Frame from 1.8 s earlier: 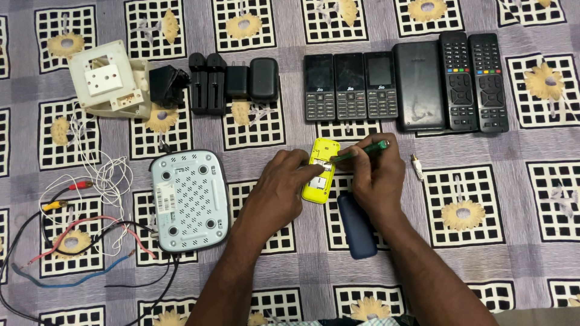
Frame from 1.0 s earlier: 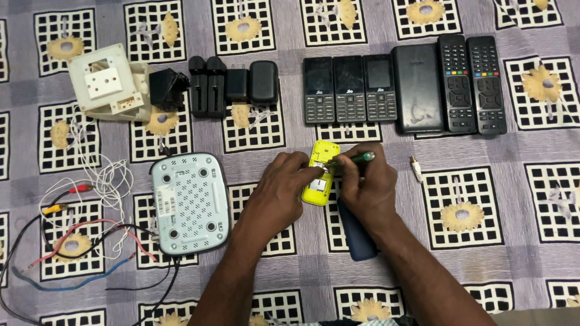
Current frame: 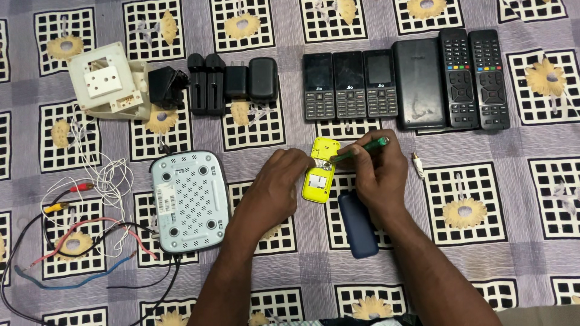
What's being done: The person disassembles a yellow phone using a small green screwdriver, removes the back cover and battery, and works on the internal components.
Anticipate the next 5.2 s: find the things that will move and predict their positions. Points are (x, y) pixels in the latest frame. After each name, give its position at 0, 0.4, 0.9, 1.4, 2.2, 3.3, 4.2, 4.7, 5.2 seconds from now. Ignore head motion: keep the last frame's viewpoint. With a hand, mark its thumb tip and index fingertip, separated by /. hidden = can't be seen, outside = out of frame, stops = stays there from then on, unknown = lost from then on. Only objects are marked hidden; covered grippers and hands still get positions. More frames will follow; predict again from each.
small green screwdriver: (362, 149) (361, 150) (360, 153) (357, 159) (358, 159) (362, 155) (355, 160) (353, 163) (357, 159)
right hand: (356, 144)/(359, 143) (356, 145)/(360, 141) (351, 151)/(357, 145) (347, 157)/(353, 152) (348, 156)/(355, 153) (356, 151)/(361, 147) (345, 157)/(352, 153) (341, 161)/(350, 157) (348, 154)/(354, 151)

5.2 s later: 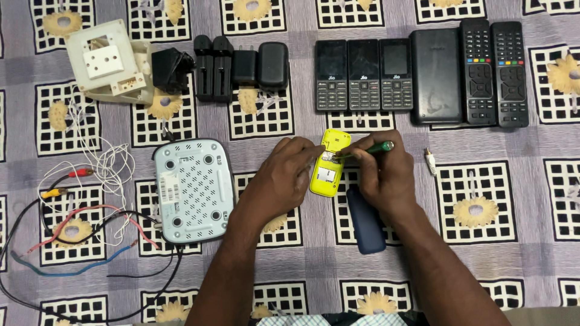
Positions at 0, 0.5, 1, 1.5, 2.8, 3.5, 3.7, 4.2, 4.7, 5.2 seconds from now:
yellow phone: (331, 163) (330, 163) (330, 161) (324, 163) (321, 161) (330, 174) (331, 173) (331, 173) (319, 165) (285, 138)
small green screwdriver: (367, 151) (370, 146) (372, 143) (394, 131) (364, 165) (390, 172) (399, 173) (377, 179) (384, 171) (370, 170)
dark blue phone back cover: (366, 221) (366, 221) (366, 221) (366, 221) (366, 221) (366, 221) (366, 221) (366, 221) (366, 221) (363, 208)
left hand: (305, 171)/(321, 148) (309, 170)/(321, 147) (309, 177)/(331, 156) (297, 176)/(325, 159) (328, 183)/(303, 145) (312, 187)/(316, 178) (314, 190)/(319, 182) (312, 177)/(314, 161) (332, 191)/(312, 145) (286, 161)/(268, 124)
right hand: (358, 147)/(365, 143) (365, 140)/(371, 137) (366, 137)/(373, 132) (399, 120)/(402, 119) (357, 171)/(364, 158) (382, 173)/(382, 175) (386, 167)/(385, 170) (370, 175)/(364, 170) (376, 169)/(366, 167) (346, 187)/(371, 170)

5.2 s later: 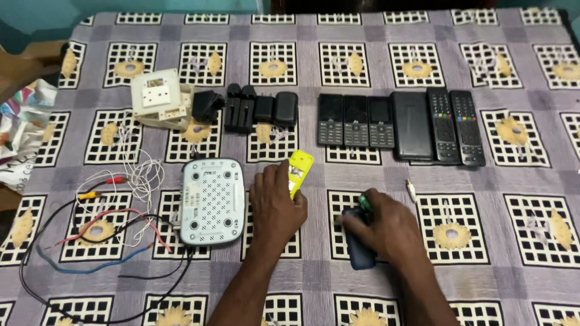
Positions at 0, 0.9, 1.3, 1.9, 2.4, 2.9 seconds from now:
small green screwdriver: (364, 204) (355, 162) (357, 176) (340, 188) stops
dark blue phone back cover: (359, 239) (326, 187) (324, 188) (323, 179) (324, 172) (321, 172)
left hand: (295, 194)/(284, 160) (294, 179)/(285, 159) (309, 214)/(293, 163) (309, 208)/(291, 165) (314, 206)/(292, 165) (313, 203)/(290, 163)
right hand: (345, 218)/(366, 206) (345, 170)/(338, 162) (332, 194)/(343, 166) (324, 214)/(331, 170) (322, 207)/(333, 176) (321, 206)/(331, 176)

